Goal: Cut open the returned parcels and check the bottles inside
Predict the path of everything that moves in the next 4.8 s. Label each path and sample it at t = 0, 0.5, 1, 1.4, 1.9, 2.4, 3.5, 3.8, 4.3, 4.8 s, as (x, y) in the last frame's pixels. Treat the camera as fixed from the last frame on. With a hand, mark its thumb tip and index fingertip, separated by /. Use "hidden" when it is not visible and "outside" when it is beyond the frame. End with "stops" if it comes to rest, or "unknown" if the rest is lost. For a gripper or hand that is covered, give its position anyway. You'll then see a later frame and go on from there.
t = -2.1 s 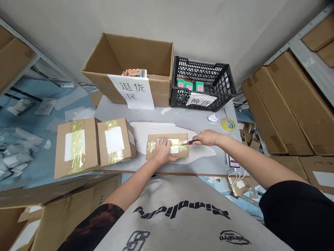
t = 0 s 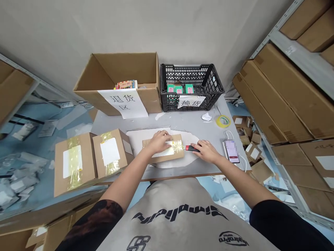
red and black utility knife: (193, 149) (192, 149) (193, 150) (194, 149) (194, 149) (195, 144) (203, 145) (203, 146) (196, 165) (196, 165)
left hand: (171, 145)/(172, 141) (172, 147)/(174, 134) (177, 144)/(175, 134) (170, 152)/(176, 137) (171, 145)/(176, 138) (171, 146)/(176, 139) (155, 154)/(145, 141) (159, 152)/(148, 139) (161, 157)/(153, 142) (160, 156)/(156, 146)
right hand: (194, 152)/(191, 145) (193, 153)/(192, 145) (193, 153)/(193, 146) (193, 153)/(193, 146) (193, 153)/(193, 145) (196, 147)/(197, 140) (207, 145)/(205, 145) (206, 145)/(208, 142) (173, 150)/(174, 138) (174, 156)/(174, 149)

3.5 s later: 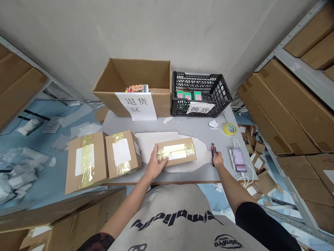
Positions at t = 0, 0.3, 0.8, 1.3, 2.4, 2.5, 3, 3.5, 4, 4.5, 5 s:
red and black utility knife: (213, 152) (213, 152) (217, 171) stops
left hand: (166, 158)/(156, 144) (169, 156)/(159, 142) (171, 162)/(163, 146) (171, 160)/(167, 150) (165, 133)/(163, 134) (163, 132)/(163, 136) (173, 153)/(158, 136) (168, 149)/(162, 136) (158, 147)/(165, 138) (164, 144)/(165, 136) (162, 143)/(165, 136)
right hand: (214, 152)/(212, 152) (213, 152)/(215, 150) (183, 155)/(184, 143) (184, 161)/(184, 154) (188, 164)/(185, 160) (187, 164)/(185, 160) (182, 154)/(184, 151) (193, 147)/(188, 141) (198, 155)/(186, 136) (191, 144)/(190, 136) (186, 156)/(183, 148)

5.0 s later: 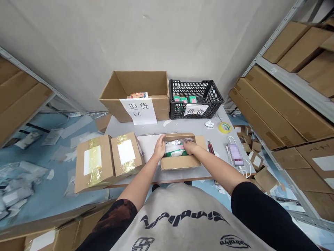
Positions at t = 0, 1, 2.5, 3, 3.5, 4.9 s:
green product box: (176, 150) (177, 148) (186, 139) (179, 139) (185, 139) (180, 134)
left hand: (163, 142)/(166, 135) (162, 142)/(166, 136) (171, 138)/(172, 134) (169, 144)/(163, 132) (179, 158)/(181, 148) (174, 149)/(169, 132)
right hand: (186, 153)/(183, 146) (190, 154)/(182, 142) (199, 147)/(195, 129) (195, 135)/(195, 128) (195, 125)/(192, 127) (188, 143)/(190, 120)

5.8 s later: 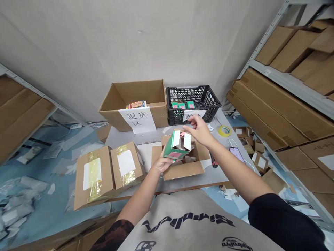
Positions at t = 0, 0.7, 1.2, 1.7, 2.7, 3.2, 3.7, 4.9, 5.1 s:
green product box: (177, 146) (175, 145) (159, 143) (155, 147) (149, 156) stops
pink bottle with strap: hidden (181, 139) (203, 108) (188, 147) (179, 142) (179, 137) (182, 138) (181, 145) (181, 141)
left hand: (173, 162)/(173, 148) (171, 161)/(169, 144) (160, 159)/(155, 148) unknown
right hand: (186, 127)/(188, 123) (183, 130)/(182, 132) (234, 83)/(234, 81) (199, 124)/(202, 124) (180, 135)/(182, 132) (181, 131)/(182, 127) (186, 128)/(183, 127) (183, 144)/(185, 132) (184, 134)/(184, 127)

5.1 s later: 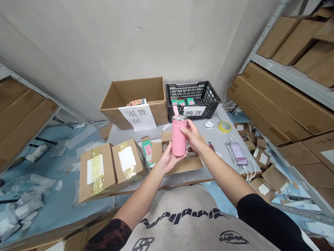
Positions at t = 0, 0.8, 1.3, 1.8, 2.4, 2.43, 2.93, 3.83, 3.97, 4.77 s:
small flat cardboard parcel: (181, 153) (181, 153) (181, 153) (181, 153) (181, 153) (181, 153) (181, 153) (198, 133) (200, 131) (196, 129)
pink bottle with strap: (179, 136) (181, 140) (182, 138) (182, 136) (181, 138) (181, 138) (177, 147) (164, 136) (166, 137) (181, 143)
left hand: (171, 141)/(182, 142) (175, 144)/(186, 146) (178, 147)/(186, 149) (180, 150)/(182, 154) (174, 150)/(178, 151) (174, 150)/(178, 151) (182, 158)/(177, 146) (170, 144)/(167, 138) (172, 144)/(168, 138) (185, 152)/(180, 144)
right hand: (181, 129)/(181, 123) (179, 128)/(180, 130) (181, 127)/(182, 129) (182, 127)/(182, 126) (181, 131)/(182, 125) (181, 131)/(183, 126) (185, 143)/(184, 133) (219, 138)/(221, 136) (220, 137)/(222, 136) (180, 145)/(181, 140)

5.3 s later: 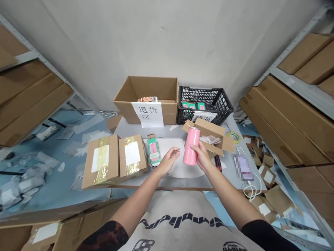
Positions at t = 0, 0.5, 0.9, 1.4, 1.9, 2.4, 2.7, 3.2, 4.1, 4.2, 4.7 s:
green product box: (154, 151) (154, 151) (154, 151) (155, 147) (168, 147) (185, 133) (187, 132) (191, 137) (186, 143) (187, 143) (190, 132)
pink bottle with strap: (192, 146) (193, 144) (191, 141) (200, 144) (203, 146) (208, 139) (212, 140) (238, 120) (223, 139) (222, 138) (216, 127)
left hand: (181, 153)/(181, 150) (193, 161)/(185, 144) (186, 154)/(181, 139) (166, 149)/(161, 143) (170, 153)/(160, 142) (180, 142)/(178, 134) (179, 138)/(179, 130) (182, 150)/(180, 139) (181, 150)/(180, 138) (181, 151)/(182, 140) (184, 149)/(180, 135)
right hand: (192, 146)/(192, 142) (200, 136)/(201, 130) (205, 136)/(206, 130) (212, 141)/(212, 138) (214, 145)/(215, 139) (225, 135)/(219, 132) (229, 138)/(223, 134) (262, 118)/(261, 114) (213, 143)/(203, 133) (212, 143)/(203, 132) (211, 123)/(208, 113)

